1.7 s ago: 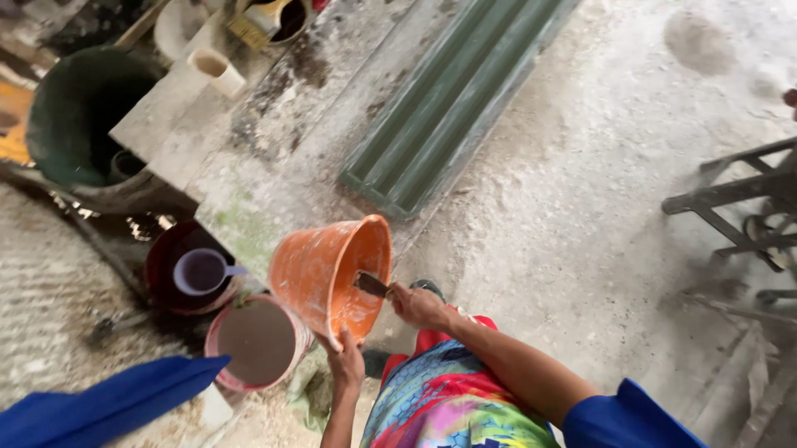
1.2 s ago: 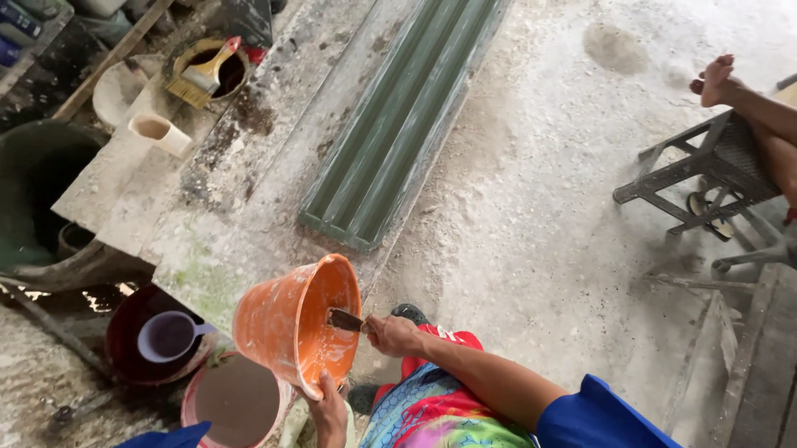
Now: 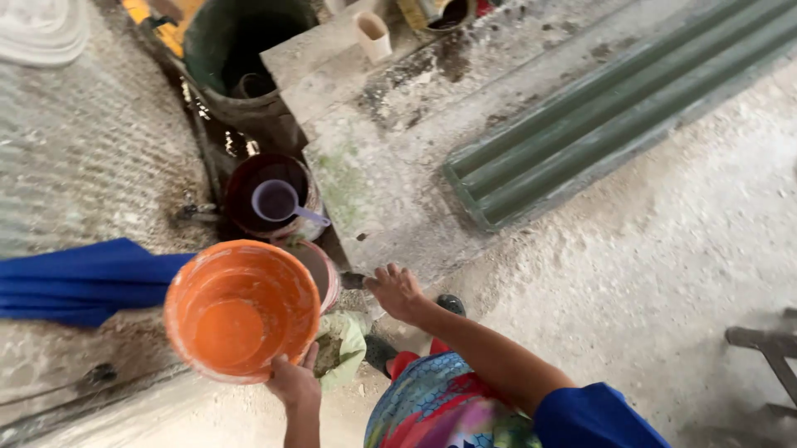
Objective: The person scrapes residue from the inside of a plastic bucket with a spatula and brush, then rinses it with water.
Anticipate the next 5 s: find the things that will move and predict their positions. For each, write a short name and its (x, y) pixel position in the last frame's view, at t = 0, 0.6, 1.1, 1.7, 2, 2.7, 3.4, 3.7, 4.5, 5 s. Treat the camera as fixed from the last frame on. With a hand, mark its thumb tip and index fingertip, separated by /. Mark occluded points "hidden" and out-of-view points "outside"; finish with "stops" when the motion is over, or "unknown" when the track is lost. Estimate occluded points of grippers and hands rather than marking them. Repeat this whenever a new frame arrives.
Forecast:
orange plastic bucket: (242, 311) (340, 258) (377, 258) (375, 252) (373, 254) (366, 252) (380, 244) (381, 238) (383, 241) (381, 247)
metal putty knife: (359, 283) (406, 265) (396, 299) (411, 281) (420, 275) (386, 310) (387, 294) (399, 278) (422, 260) (404, 297)
left hand: (280, 353)/(263, 347) (346, 314)/(315, 303) (368, 307)/(337, 288) (368, 310)/(334, 291) (368, 310)/(332, 292) (366, 317)/(330, 300) (384, 297)/(335, 274) (393, 300)/(342, 275) (372, 296)/(332, 260) (375, 300)/(333, 267)
right hand: (379, 295)/(366, 281) (428, 283)/(425, 271) (420, 305)/(419, 310) (429, 302)/(432, 300) (432, 304)/(436, 305) (416, 318)/(421, 323) (407, 314)/(406, 308) (412, 299)/(405, 298) (431, 292)/(436, 289) (427, 314)/(433, 311)

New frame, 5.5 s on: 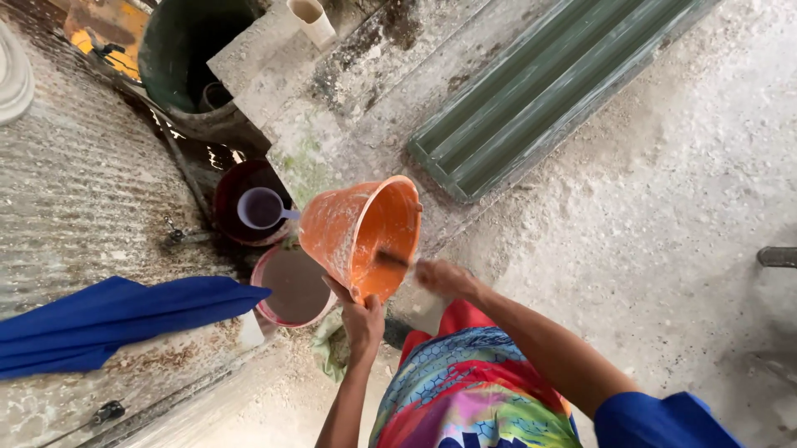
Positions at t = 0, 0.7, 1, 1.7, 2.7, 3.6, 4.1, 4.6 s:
metal putty knife: (396, 261) (388, 273) (376, 279) (404, 229) (412, 241) (425, 226) (406, 269) (398, 270)
left hand: (368, 294)/(320, 278) (360, 295)/(312, 267) (374, 288)/(324, 271) (362, 285)/(322, 246) (368, 283)/(328, 246) (370, 281)/(328, 245) (364, 285)/(324, 255) (364, 288)/(325, 257)
right hand: (412, 281)/(418, 283) (416, 277)/(416, 276) (400, 295)/(404, 297) (412, 259)/(419, 255) (429, 268)/(435, 265) (439, 252)/(449, 253) (430, 283)/(436, 279) (416, 287)/(419, 285)

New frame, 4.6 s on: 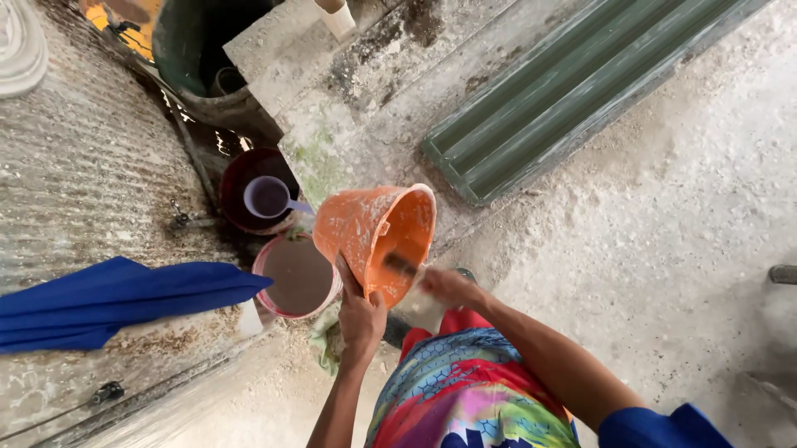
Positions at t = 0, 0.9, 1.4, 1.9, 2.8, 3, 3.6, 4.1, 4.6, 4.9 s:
orange plastic bucket: (376, 241) (373, 235) (349, 221) (355, 225) (362, 232) (357, 231) (341, 236) (359, 239) (378, 236) (382, 237)
metal putty knife: (405, 266) (416, 268) (426, 247) (413, 238) (424, 231) (416, 235) (394, 257) (414, 227) (410, 259) (428, 227)
left hand: (372, 282)/(334, 250) (377, 290)/(346, 276) (366, 277)/(331, 268) (370, 283)/(329, 269) (362, 282)/(329, 271) (376, 278)/(349, 274) (340, 293)/(350, 282) (342, 292)/(335, 279) (376, 278)/(331, 252) (377, 276)/(331, 253)
right hand: (422, 284)/(425, 282) (442, 285)/(445, 282) (440, 271)/(448, 266) (427, 266)/(435, 261) (437, 248)/(445, 247) (428, 255)/(433, 250) (420, 271)/(433, 272) (429, 250)/(441, 253) (423, 282)/(429, 286) (440, 253)/(446, 254)

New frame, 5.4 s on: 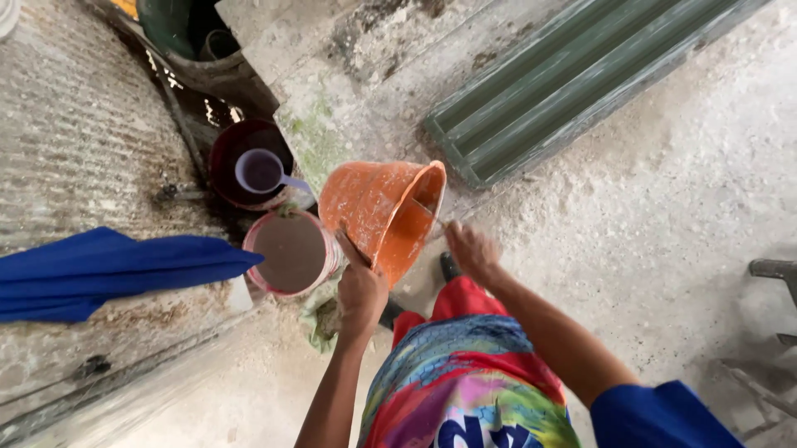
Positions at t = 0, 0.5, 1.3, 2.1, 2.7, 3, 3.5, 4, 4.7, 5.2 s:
orange plastic bucket: (382, 218) (383, 215) (391, 217) (390, 218) (393, 208) (393, 215) (388, 216) (379, 222) (368, 207) (363, 205)
metal putty knife: (430, 212) (397, 254) (415, 243) (407, 257) (442, 199) (405, 263) (441, 223) (443, 221) (438, 213) (417, 217)
left hand: (376, 265)/(332, 235) (389, 268)/(343, 250) (381, 265)/(336, 236) (380, 265)/(353, 253) (382, 261)/(340, 231) (381, 265)/(341, 237) (378, 265)/(334, 233) (398, 281)/(353, 257) (361, 261)/(350, 247) (343, 253)/(351, 248)
right hand: (443, 241)/(451, 238) (415, 271)/(422, 271) (432, 252)/(443, 256) (428, 265)/(436, 269) (450, 228)/(457, 231) (427, 276)/(436, 279) (451, 248)/(457, 248) (453, 241)/(460, 239) (451, 240)/(460, 244) (444, 235)/(453, 238)

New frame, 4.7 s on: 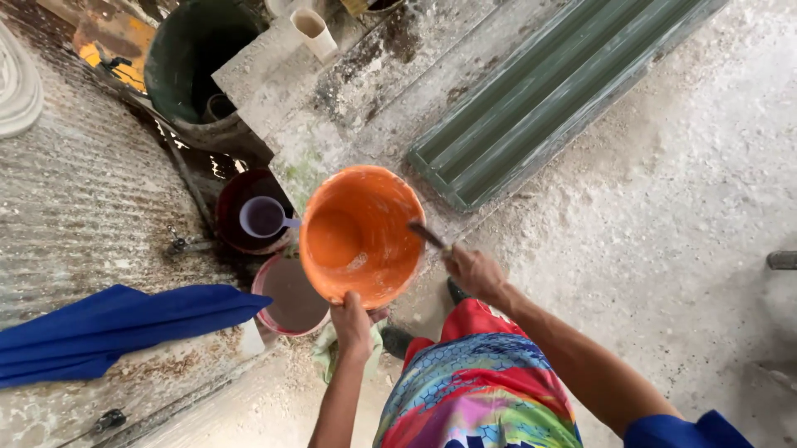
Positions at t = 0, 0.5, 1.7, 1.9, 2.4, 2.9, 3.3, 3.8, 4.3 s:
orange plastic bucket: (362, 236) (356, 235) (338, 241) (356, 238) (370, 248) stops
metal putty knife: (430, 236) (409, 243) (414, 220) (413, 247) (391, 287) (412, 230) (402, 238) (384, 263) (368, 275)
left hand: (358, 289)/(349, 276) (341, 283)/(349, 277) (335, 290)/(346, 282) (337, 288)/(334, 279) (371, 292)/(329, 267) (369, 295)/(328, 269) stops
right hand: (445, 261)/(454, 265) (436, 258)/(445, 260) (423, 242)/(431, 244) (428, 270)/(438, 270) (420, 287)/(420, 283) (428, 253)/(423, 237) (415, 267)/(409, 248) (405, 281)/(392, 269) (390, 284)/(376, 278)

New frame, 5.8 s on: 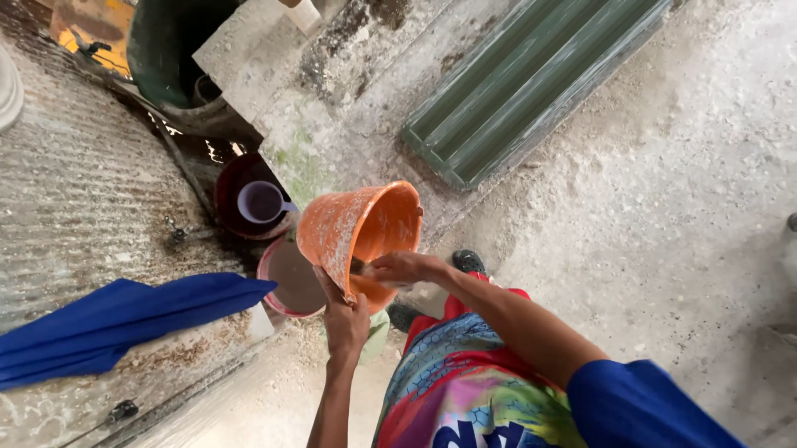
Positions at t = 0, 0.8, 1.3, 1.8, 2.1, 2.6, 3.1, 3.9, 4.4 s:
orange plastic bucket: (361, 241) (367, 217) (366, 214) (365, 216) (363, 218) (358, 224) (359, 218) (359, 226) (362, 225)
metal putty knife: (361, 268) (385, 259) (401, 240) (404, 210) (404, 211) (385, 267) (403, 222) (394, 258) (418, 211)
left hand: (356, 291)/(310, 265) (366, 272)/(364, 278) (362, 269)/(328, 251) (360, 272)/(319, 250) (358, 273)/(316, 251) (357, 279)/(314, 260) (359, 281)/(315, 264) (364, 283)/(320, 266) (358, 284)/(314, 266)
right hand: (374, 271)/(374, 276) (408, 272)/(410, 268) (413, 251)/(420, 257) (417, 240)/(419, 225) (418, 240)/(420, 220) (408, 277)/(411, 274) (414, 245)/(420, 249) (418, 274)/(420, 268) (434, 244)/(434, 235)

